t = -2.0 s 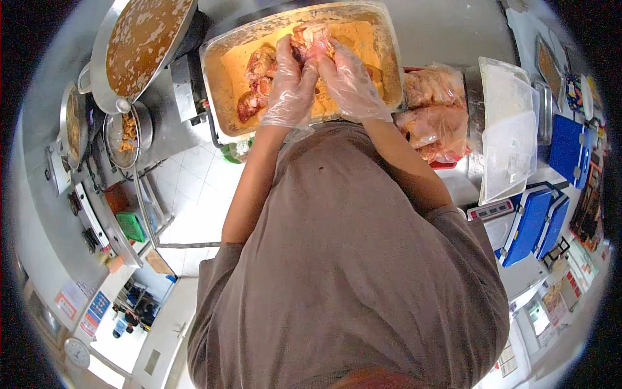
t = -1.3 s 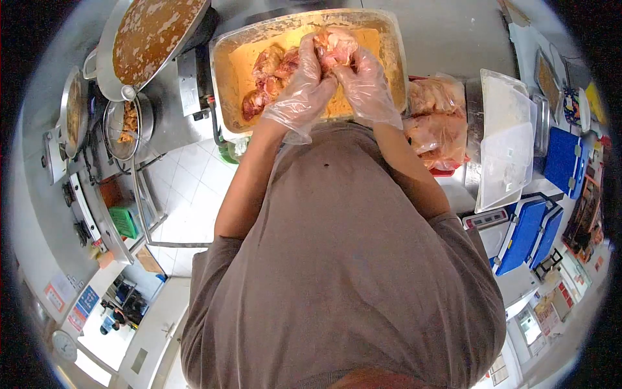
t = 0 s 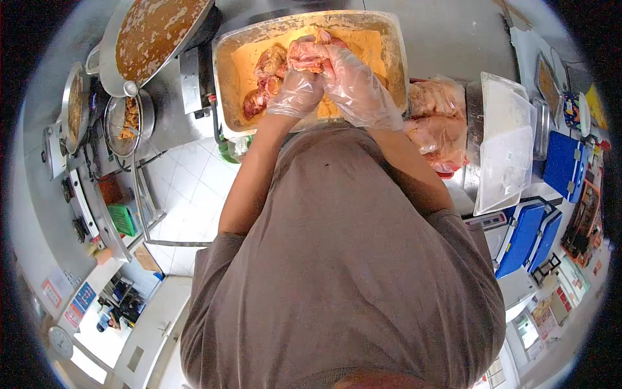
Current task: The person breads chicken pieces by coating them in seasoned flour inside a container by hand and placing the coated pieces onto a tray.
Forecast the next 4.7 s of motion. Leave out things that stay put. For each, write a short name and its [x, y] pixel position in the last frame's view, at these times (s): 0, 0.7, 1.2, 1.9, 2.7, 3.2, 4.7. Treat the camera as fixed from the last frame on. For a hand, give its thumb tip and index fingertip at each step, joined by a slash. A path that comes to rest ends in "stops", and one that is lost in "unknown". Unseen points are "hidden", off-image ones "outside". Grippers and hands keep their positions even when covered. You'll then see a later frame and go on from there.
raw chicken piece: [309, 55] [303, 58] [308, 55] [309, 67] [308, 92] [304, 99] [301, 65]
left hand: [320, 73]/[325, 67] [321, 67]/[324, 63] [320, 62]/[326, 55] [313, 77]/[317, 83] [317, 94]/[315, 109] [296, 99]/[305, 106] [284, 82]/[280, 76]
right hand: [327, 67]/[322, 48] [326, 69]/[327, 56] [325, 76]/[322, 63] [332, 81]/[318, 58] [329, 112]/[329, 104] [331, 121]/[328, 116] [478, 130]/[477, 125]

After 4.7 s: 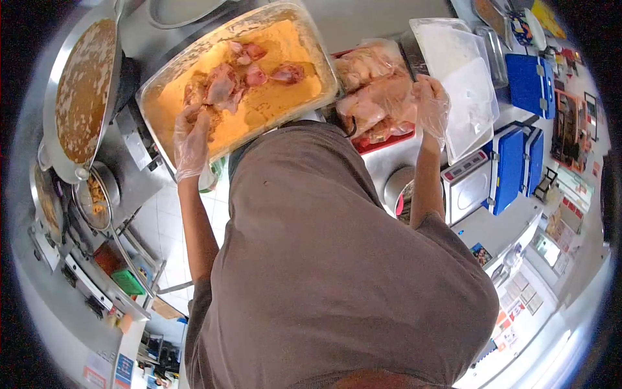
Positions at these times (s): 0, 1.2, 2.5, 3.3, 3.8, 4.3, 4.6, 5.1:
raw chicken piece: hidden hidden [399, 98] [389, 67] [247, 84] [240, 88] [239, 91] [244, 94]
left hand: [205, 114]/[201, 108] [200, 121]/[200, 115] [201, 121]/[200, 115] [249, 84]/[260, 85] [228, 82]/[221, 82] [214, 67]/[215, 73] [207, 68]/[219, 72] [188, 82]/[215, 71]
right hand: [421, 82]/[418, 77] [393, 94]/[393, 94] [402, 95]/[401, 93] [397, 64]/[392, 60] [258, 99]/[250, 84] [227, 91]/[229, 77] [223, 71]/[225, 77] [234, 58]/[223, 64]

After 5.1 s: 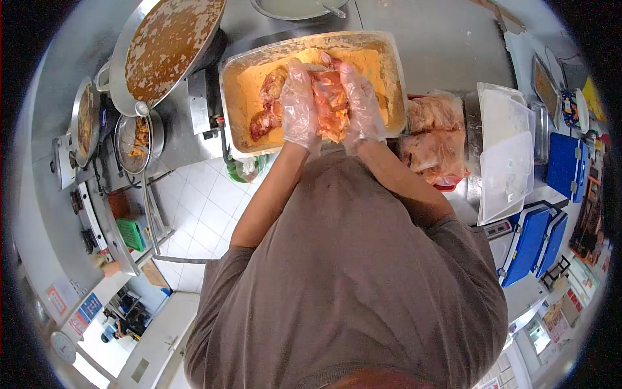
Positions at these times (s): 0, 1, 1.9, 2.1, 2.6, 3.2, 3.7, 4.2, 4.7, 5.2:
raw chicken piece: [329, 102] [288, 112] stops
raw chicken piece: hidden hidden hidden hidden [447, 153] [434, 114] [318, 80] [320, 92] [318, 99] [304, 104]
clear plastic bag of chicken: [434, 157] [434, 157] [420, 155] [420, 155] [425, 156] [438, 157] stops
left hand: [296, 69]/[319, 71] [281, 91]/[277, 94] [275, 101]/[274, 110] [272, 103]/[273, 111] [272, 100]/[272, 108] [330, 98]/[337, 102] [310, 83]/[307, 72] [312, 73]/[312, 80] [293, 74]/[304, 78] [274, 95]/[293, 84]
right hand: [346, 67]/[330, 68] [424, 106]/[424, 102] [433, 147]/[438, 147] [432, 147]/[436, 148] [448, 150]/[453, 152] [449, 120]/[443, 114] [337, 93]/[331, 76] [315, 92]/[321, 88] [326, 63]/[317, 84] [337, 75]/[320, 97]

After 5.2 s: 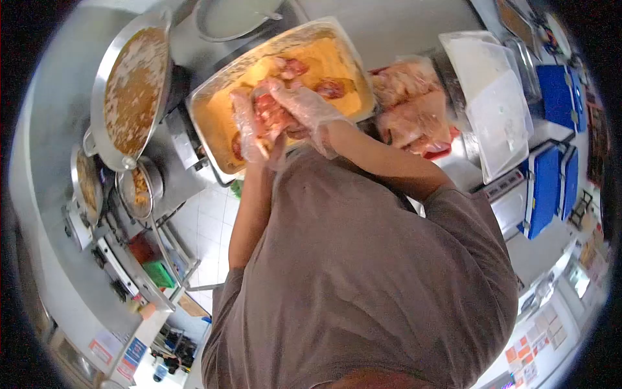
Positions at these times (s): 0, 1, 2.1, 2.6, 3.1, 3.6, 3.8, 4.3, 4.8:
raw chicken piece: [273, 113] [268, 96] [268, 96] [268, 96] [268, 96] [268, 96] [268, 96] hidden hidden
raw chicken piece: hidden hidden [430, 129] [441, 122] [456, 117] [370, 79] [285, 99] [276, 80] [270, 88]
clear plastic bag of chicken: [416, 122] [411, 129] [411, 136] [416, 133] [417, 130] [406, 129] stops
left hand: [233, 117]/[250, 100] [240, 112]/[243, 115] [244, 120]/[245, 122] [239, 118]/[244, 123] [243, 117]/[248, 120] [313, 87]/[338, 103] [264, 81]/[283, 80] [259, 87]/[258, 84] [237, 86]/[245, 88]
right hand: [274, 81]/[268, 106] [424, 111]/[427, 102] [418, 130]/[420, 124] [439, 117]/[441, 115] [464, 114]/[466, 118] [390, 75]/[387, 67] [313, 105]/[302, 93] [272, 81]/[272, 73] [265, 86]/[262, 78]

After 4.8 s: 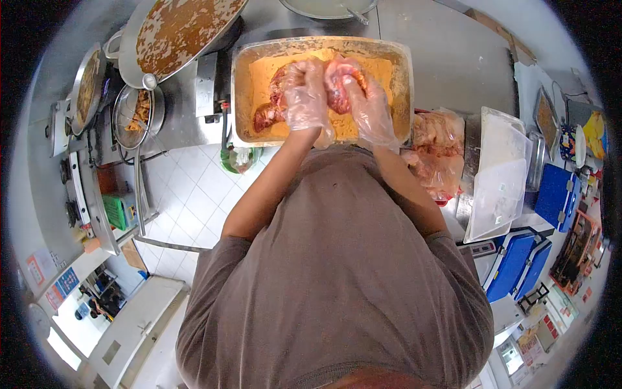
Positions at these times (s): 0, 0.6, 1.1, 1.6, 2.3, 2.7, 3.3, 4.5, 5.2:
raw chicken piece: [342, 82] [337, 77] [334, 64] [338, 63] [338, 78] [326, 80] [316, 86] stops
raw chicken piece: hidden hidden hidden hidden hidden hidden hidden [453, 181] [376, 113]
left hand: [319, 63]/[321, 69] [310, 69]/[335, 75] [330, 66]/[316, 56] [328, 74]/[323, 51] [332, 84]/[339, 73] [336, 85]/[341, 69] [318, 93]/[311, 79] [302, 91]/[297, 80] [378, 98]/[381, 110]
right hand: [345, 78]/[343, 69] [344, 77]/[345, 71] [339, 70]/[337, 62] [340, 71]/[335, 60] [356, 64]/[344, 72] [361, 82]/[342, 83] [454, 171]/[451, 168] [452, 180]/[452, 180] [382, 119]/[381, 102]

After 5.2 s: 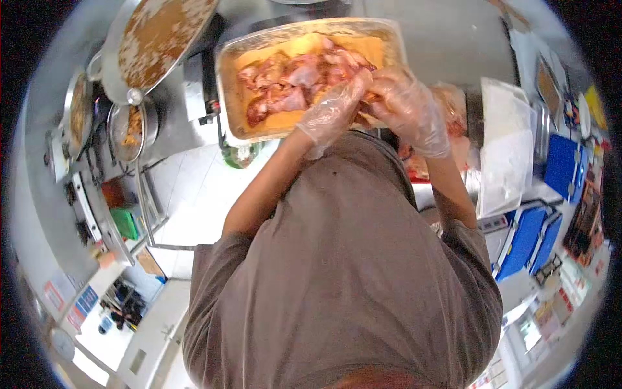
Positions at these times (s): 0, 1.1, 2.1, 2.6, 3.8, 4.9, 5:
raw chicken piece: [367, 95] [303, 69] [317, 94] [316, 92] [308, 76] [294, 70] [311, 66]
left hand: [367, 80]/[373, 91] [292, 65]/[290, 60] [291, 55]/[300, 81] [287, 68]/[294, 69] [284, 98]/[292, 58] [295, 98]/[291, 85] [291, 93]/[289, 80]
right hand: [374, 102]/[370, 84] [313, 84]/[320, 53] [319, 54]/[314, 76] [332, 50]/[307, 55] [306, 90]/[300, 100] [397, 78]/[392, 77] [439, 103]/[440, 97]

